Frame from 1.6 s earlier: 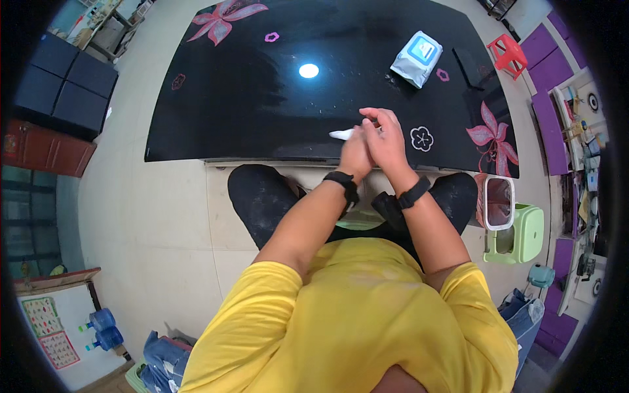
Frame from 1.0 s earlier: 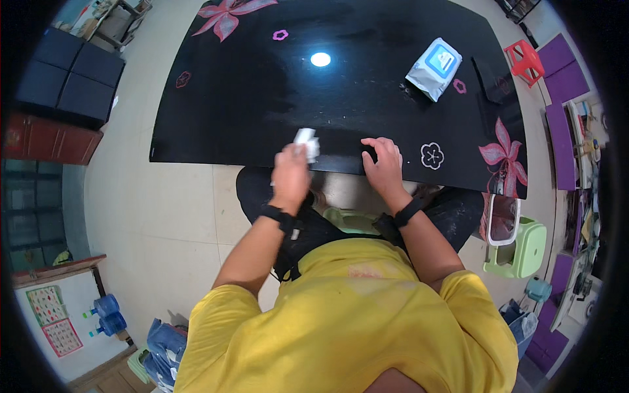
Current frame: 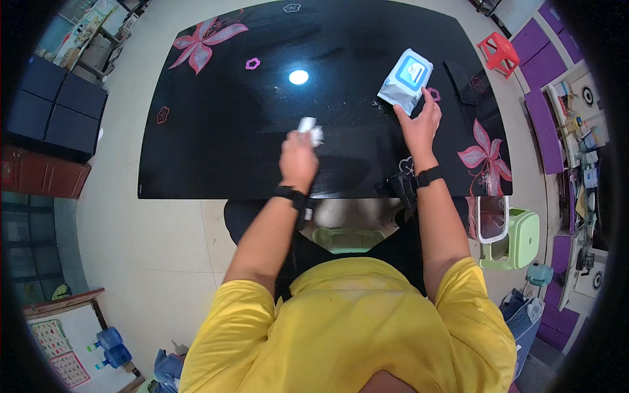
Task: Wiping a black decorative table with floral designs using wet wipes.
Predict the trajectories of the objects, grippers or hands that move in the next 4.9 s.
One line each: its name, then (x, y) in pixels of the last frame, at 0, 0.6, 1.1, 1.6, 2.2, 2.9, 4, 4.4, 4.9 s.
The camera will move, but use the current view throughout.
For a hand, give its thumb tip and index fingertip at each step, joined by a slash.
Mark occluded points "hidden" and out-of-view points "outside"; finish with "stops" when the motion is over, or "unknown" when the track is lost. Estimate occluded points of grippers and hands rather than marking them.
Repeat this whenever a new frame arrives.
crumpled white wet wipe: (311, 131) (257, 127) (219, 143) (229, 100) (357, 89) (320, 81) (245, 91) stops
white and blue wet wipes pack: (406, 82) (407, 77) (368, 48) (326, 29) stops
left hand: (306, 144)/(307, 136) (252, 141)/(255, 128) (214, 149)/(213, 140) (229, 110)/(230, 101) (348, 92)/(355, 85) (310, 86)/(317, 82) (242, 90)/(240, 95) (231, 95)/(237, 90) (230, 96)/(238, 91)
right hand: (397, 107)/(425, 89) (385, 83)/(416, 63) (356, 52)/(385, 33) (313, 37)/(346, 19) (360, 115)/(370, 99) (325, 158)/(322, 142) (302, 146)/(302, 128) stops

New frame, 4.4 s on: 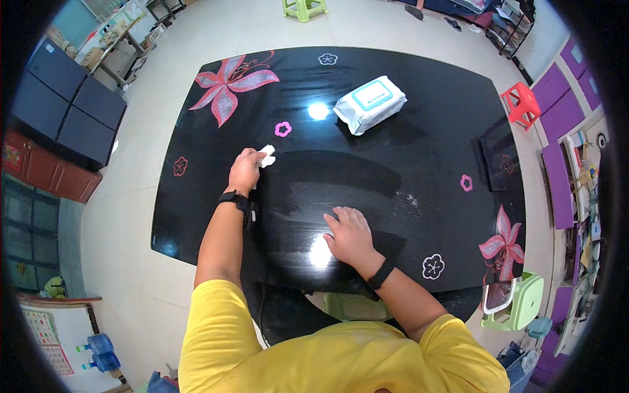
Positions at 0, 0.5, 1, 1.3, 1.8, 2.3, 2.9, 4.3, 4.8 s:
crumpled white wet wipe: (265, 156) (266, 157) (263, 188) (264, 171) (269, 178) (267, 161) (266, 158) (297, 157) (338, 186)
left hand: (255, 159)/(262, 153) (254, 159)/(263, 154) (251, 183)/(259, 182) (254, 174)/(261, 169) (264, 177)/(265, 174) (257, 159)/(265, 155) (258, 159)/(265, 153) (287, 158)/(295, 150) (325, 183)/(334, 177)

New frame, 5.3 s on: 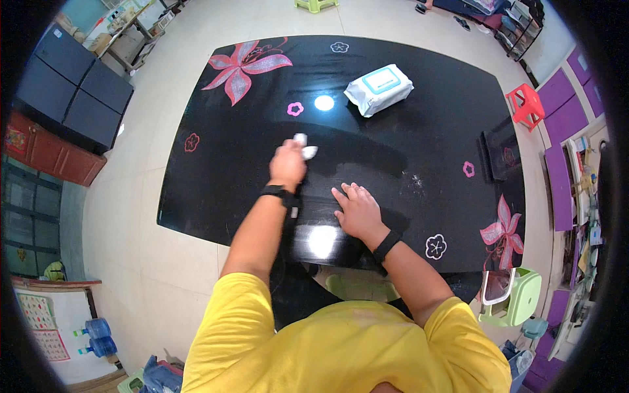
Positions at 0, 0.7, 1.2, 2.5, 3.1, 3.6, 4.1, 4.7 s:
crumpled white wet wipe: (305, 146) (281, 167) (358, 177) (316, 208) (261, 225) (257, 234) (254, 242) (367, 261)
left hand: (299, 151)/(301, 148) (276, 177)/(277, 166) (346, 176)/(353, 168) (304, 216)/(311, 206) (254, 227)/(261, 213) (397, 254)/(405, 242) (245, 247)/(254, 230) (356, 265)/(359, 260)
right hand: (338, 212)/(336, 189) (352, 209)/(356, 187) (383, 210)/(397, 185) (371, 232)/(378, 209) (379, 230)/(385, 207) (393, 227)/(401, 204) (382, 230)/(388, 208) (377, 242)/(381, 220)

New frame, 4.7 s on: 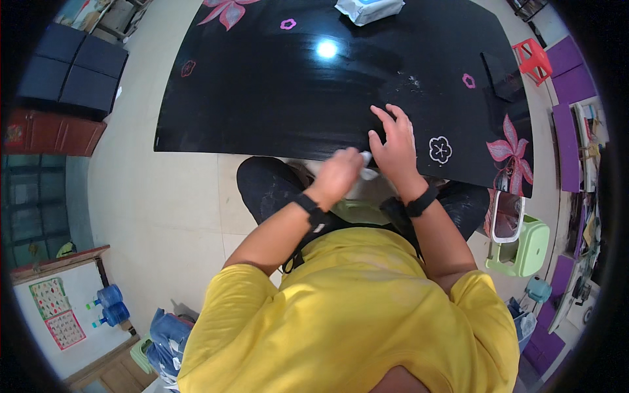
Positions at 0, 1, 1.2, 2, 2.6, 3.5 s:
crumpled white wet wipe: (366, 163) (400, 99) (397, 82) (410, 72) (299, 40) (337, 47)
left hand: (355, 167)/(358, 161) (391, 101)/(393, 93) (378, 79)/(388, 72) (397, 76)/(401, 70) (301, 50)/(299, 44) (336, 51)/(338, 43)
right hand: (374, 133)/(375, 108) (397, 136)/(406, 112) (404, 136)/(415, 111) (402, 131)/(411, 108) (407, 134)/(416, 113) (426, 130)/(437, 112)

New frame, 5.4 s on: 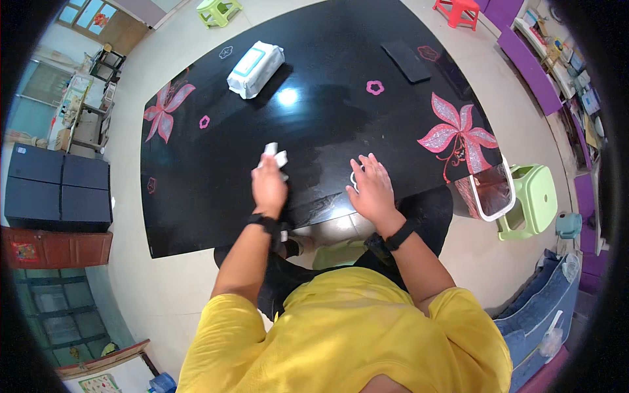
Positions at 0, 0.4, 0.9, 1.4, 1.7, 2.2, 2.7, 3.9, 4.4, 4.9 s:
crumpled white wet wipe: (276, 156) (348, 133) (304, 169) (309, 160) (278, 196) (360, 157) (323, 207) (395, 157) (250, 170) (349, 154)
left hand: (264, 175)/(263, 157) (329, 141)/(340, 129) (299, 187)/(298, 169) (295, 171)/(304, 157) (276, 208)/(277, 193) (340, 169)/(353, 154) (310, 226)/(322, 207) (388, 178)/(398, 163) (250, 178)/(251, 167) (336, 156)/(340, 149)
right hand: (350, 186)/(354, 161) (367, 185)/(375, 156) (359, 189)/(364, 161) (368, 189)/(375, 162) (352, 192)/(355, 166) (384, 175)/(388, 149) (380, 172)/(386, 147) (393, 167)/(402, 140) (374, 175)/(380, 149) (364, 183)/(368, 156)

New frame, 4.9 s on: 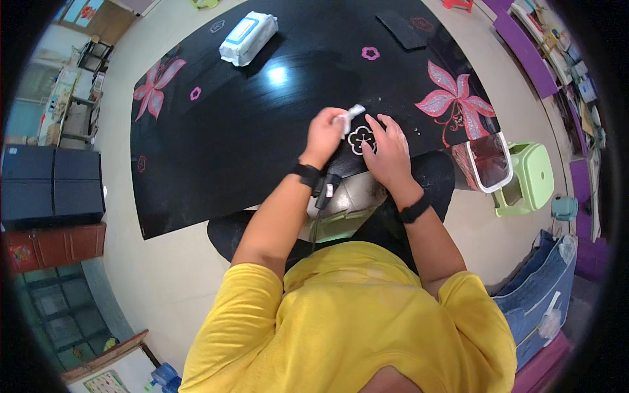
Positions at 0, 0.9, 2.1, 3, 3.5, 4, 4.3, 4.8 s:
crumpled white wet wipe: (350, 117) (385, 124) (305, 165) (303, 156) (423, 113) (330, 109) (436, 94) (347, 81)
left hand: (337, 119)/(340, 113) (371, 128)/(374, 123) (303, 178)/(305, 160) (301, 173)/(299, 153) (425, 130)/(420, 117) (336, 116)/(331, 113) (430, 97)/(427, 93) (345, 89)/(341, 85)
right hand: (367, 144)/(370, 117) (374, 144)/(377, 120) (384, 182)/(377, 134) (384, 162)/(381, 123) (432, 128)/(439, 107) (424, 121)/(427, 100) (439, 113)/(441, 94) (427, 75)/(431, 57)

